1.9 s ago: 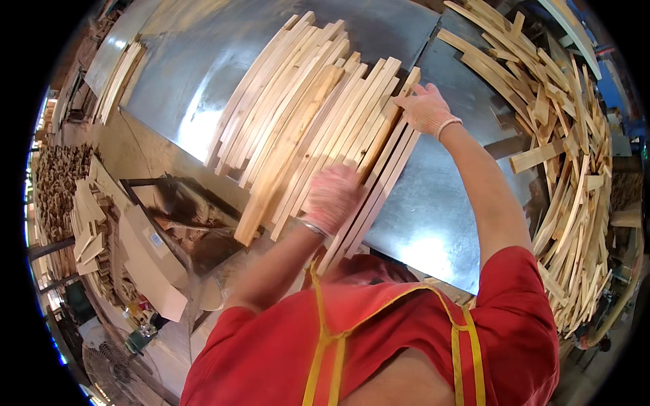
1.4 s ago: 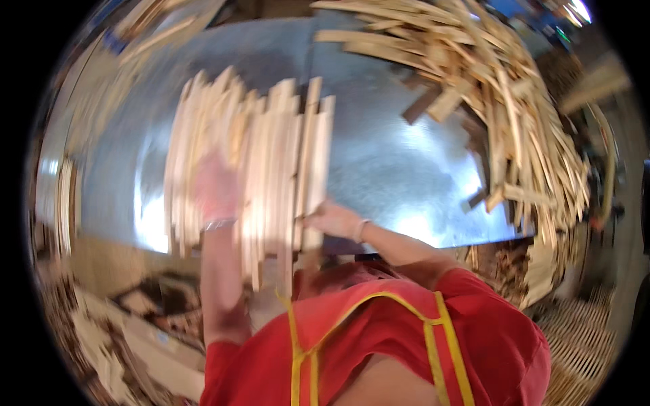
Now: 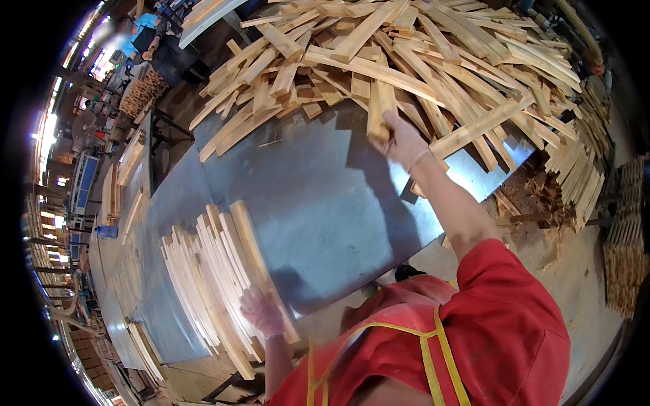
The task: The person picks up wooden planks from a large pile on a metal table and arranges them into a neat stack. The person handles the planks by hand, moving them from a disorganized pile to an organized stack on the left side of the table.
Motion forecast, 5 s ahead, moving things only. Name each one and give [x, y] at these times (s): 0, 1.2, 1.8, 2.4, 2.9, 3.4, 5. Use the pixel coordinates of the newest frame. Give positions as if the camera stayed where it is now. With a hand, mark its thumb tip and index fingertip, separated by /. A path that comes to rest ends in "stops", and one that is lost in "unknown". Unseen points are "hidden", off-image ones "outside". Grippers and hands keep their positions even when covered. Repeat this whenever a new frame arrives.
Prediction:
pale wooden plank: [381, 101] [385, 181] [277, 247] [258, 271] [268, 278] [268, 278] hidden
long wooden plank: hidden hidden [408, 178] [276, 277] [282, 280] [282, 280] hidden
wide curved plank: [376, 73] [376, 73] [376, 73] [376, 73] [368, 67] [403, 152] hidden
curved wooden plank: hidden [392, 124] [392, 124] [392, 124] [392, 124] [382, 182] hidden
left hand: [269, 294]/[250, 284] [378, 242]/[355, 220] [298, 290]/[280, 277] [288, 290]/[272, 277] [375, 262]/[356, 236] [411, 249]/[399, 237] [365, 257]/[345, 252]
right hand: [387, 116]/[379, 117] [446, 156]/[449, 138] [418, 221]/[412, 206] [361, 233]/[350, 215] [424, 107]/[421, 83] [400, 229]/[394, 225] [336, 109]/[334, 115]

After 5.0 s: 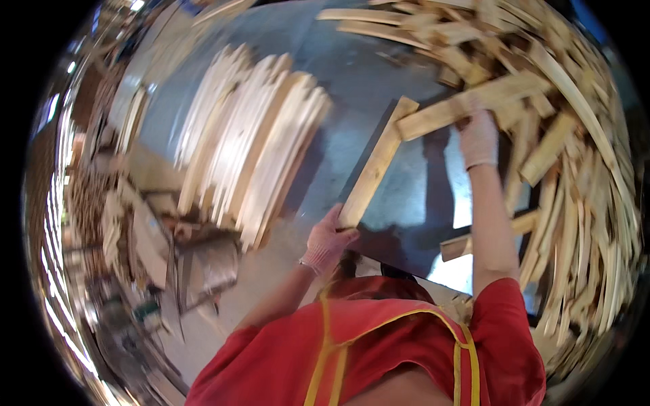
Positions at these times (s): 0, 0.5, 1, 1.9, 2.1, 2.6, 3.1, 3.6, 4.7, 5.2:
yellowish wooden plank: [378, 162] [362, 197] [320, 183] hidden hidden hidden hidden hidden hidden hidden
wide wooden plank: [472, 104] [487, 154] [487, 154] [487, 154] [487, 154] [487, 154] hidden hidden hidden hidden
bundle of aligned planks: hidden [293, 179] [282, 187] [249, 99] [212, 49] [276, 178] [267, 174] [232, 194] [255, 156] [213, 141]
curved golden plank: hidden hidden hidden hidden hidden hidden hidden [318, 136] [305, 61] [305, 61]
left hand: [353, 231]/[345, 211] [251, 235]/[246, 235] [257, 243]/[258, 226] [249, 112]/[238, 102] [217, 92]/[206, 63] [249, 187]/[257, 171] [272, 203]/[263, 187] [249, 129]/[251, 115] [216, 183]/[202, 165] [179, 168]/[171, 152]
right hand: [461, 105]/[454, 106] [354, 208]/[362, 199] [306, 185]/[327, 175] [273, 104]/[298, 79] [262, 77]/[299, 31] [326, 197]/[334, 182] [292, 104]/[299, 79] [369, 59]/[344, 63] [273, 160]/[293, 166] [226, 163]/[235, 154]

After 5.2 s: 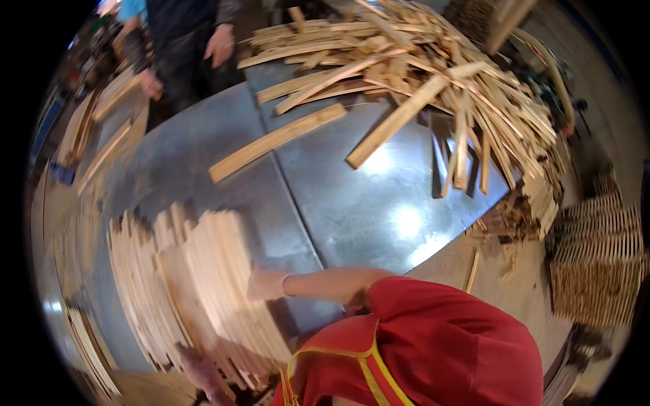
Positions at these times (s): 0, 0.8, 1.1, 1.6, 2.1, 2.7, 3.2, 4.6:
long wooden plank: hidden [421, 173] [324, 217] [245, 273] hidden hidden hidden hidden
flat wooden plank: [461, 147] [461, 147] [461, 147] [461, 147] [461, 147] [420, 169] [377, 189] hidden
narrow wooden plank: hidden [471, 85] [471, 85] [471, 85] [477, 85] [448, 136] [399, 197] hidden
left hand: [206, 352]/[179, 343] [366, 238]/[347, 208] [332, 253]/[317, 233] [267, 266]/[244, 248] [437, 151]/[419, 148] [409, 211]/[399, 196] [370, 242]/[358, 219] [472, 128]/[464, 134]
right hand: [262, 297]/[258, 283] [407, 212]/[405, 204] [398, 253]/[384, 241] [450, 182]/[442, 178] [463, 119]/[465, 118] [408, 198]/[398, 196] [364, 300]/[352, 294] [514, 147]/[511, 148]

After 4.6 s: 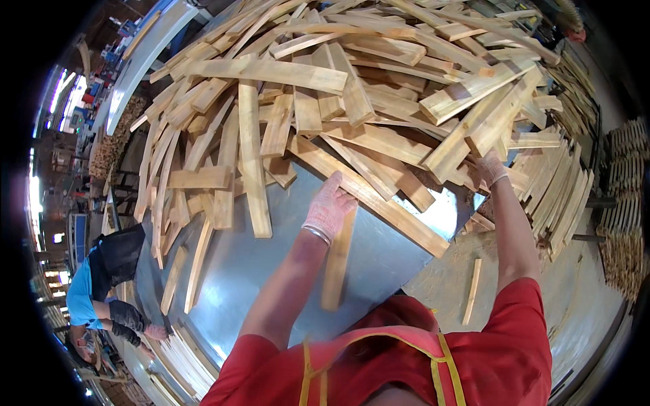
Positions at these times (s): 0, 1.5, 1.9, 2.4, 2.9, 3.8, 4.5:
bunch of loose planks: [487, 112] [278, 287] [220, 351] [209, 338] [217, 357] [232, 345] [226, 359]
pale narrow plank: [368, 195] [262, 313] [224, 369] [210, 357] [218, 368] [216, 367] hidden
left hand: [336, 174]/[343, 177] [267, 324]/[275, 297] [237, 375]/[231, 356] [227, 366]/[218, 363] [223, 369]/[213, 365] [240, 362]/[226, 350] [234, 360]/[238, 354]
right hand: [467, 144]/[465, 144] [301, 322]/[308, 295] [246, 373]/[240, 352] [226, 350]/[219, 326] [237, 384]/[228, 363] [223, 337]/[224, 315] [219, 373]/[220, 351]

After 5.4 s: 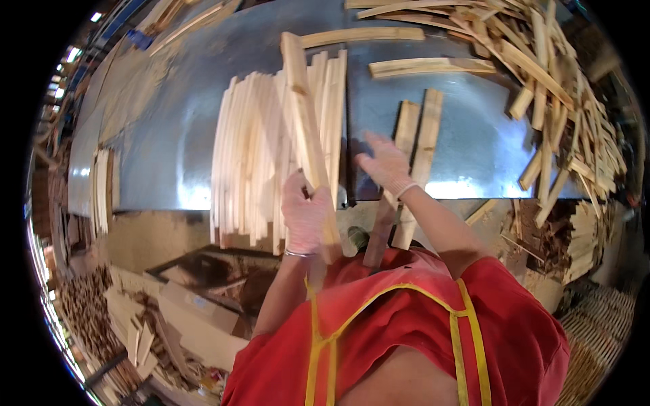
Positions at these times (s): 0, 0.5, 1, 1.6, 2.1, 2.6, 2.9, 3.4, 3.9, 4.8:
pair of wooden planks: [411, 162] [407, 144] [422, 144] [389, 150] [399, 150] [388, 105] [414, 105] hidden hidden hidden
thin wooden plank: hidden hidden hidden [553, 120] [448, 147] [373, 94] [372, 88] [368, 110] stops
curved wooden plank: hidden hidden [549, 131] [549, 131] [549, 131] [549, 131] [549, 131] [540, 145] [439, 138] hidden
pale wooden plank: hidden hidden [589, 181] [589, 181] [589, 181] [589, 181] [589, 181] [582, 192] [507, 151] hidden
long curved plank: hidden hidden hidden hidden hidden hidden hidden [585, 160] [585, 160] [555, 154]
left hand: [323, 186]/[314, 176] [384, 194]/[372, 168] [390, 160]/[361, 145] [377, 155]/[356, 134] [400, 169]/[377, 140] [362, 171]/[346, 147] [392, 143]/[383, 115] [510, 137]/[518, 122] [428, 199]/[421, 185] [470, 137]/[467, 109]
right hand: [363, 157]/[368, 139] [402, 160]/[414, 141] [429, 135]/[426, 133] [539, 133]/[545, 134] [421, 224]/[433, 200] [476, 183]/[470, 170] [568, 192]/[571, 199] [563, 199]/[564, 197] [458, 204]/[452, 191] [558, 170]/[560, 171]

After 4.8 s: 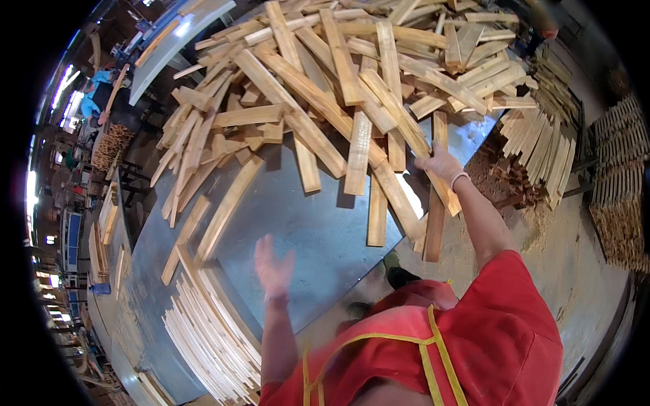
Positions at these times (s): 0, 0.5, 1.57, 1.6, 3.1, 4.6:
long curved plank: [411, 137] [371, 136] [245, 215] [252, 209] [303, 244] [274, 331]
broad wooden plank: hidden hidden [369, 161] [368, 158] [323, 225] [279, 311]
tan wooden plank: hidden hidden hidden hidden [344, 184] [267, 205]
left hand: [290, 255]/[268, 238] [392, 209]/[376, 188] [288, 289]/[265, 263] [297, 290]/[270, 264] [325, 306]/[311, 271] [304, 376]/[289, 359]
right hand: [421, 159]/[433, 146] [401, 144]/[398, 128] [350, 203]/[353, 186] [345, 213]/[347, 197] [342, 238]/[339, 226] [248, 195]/[248, 182]

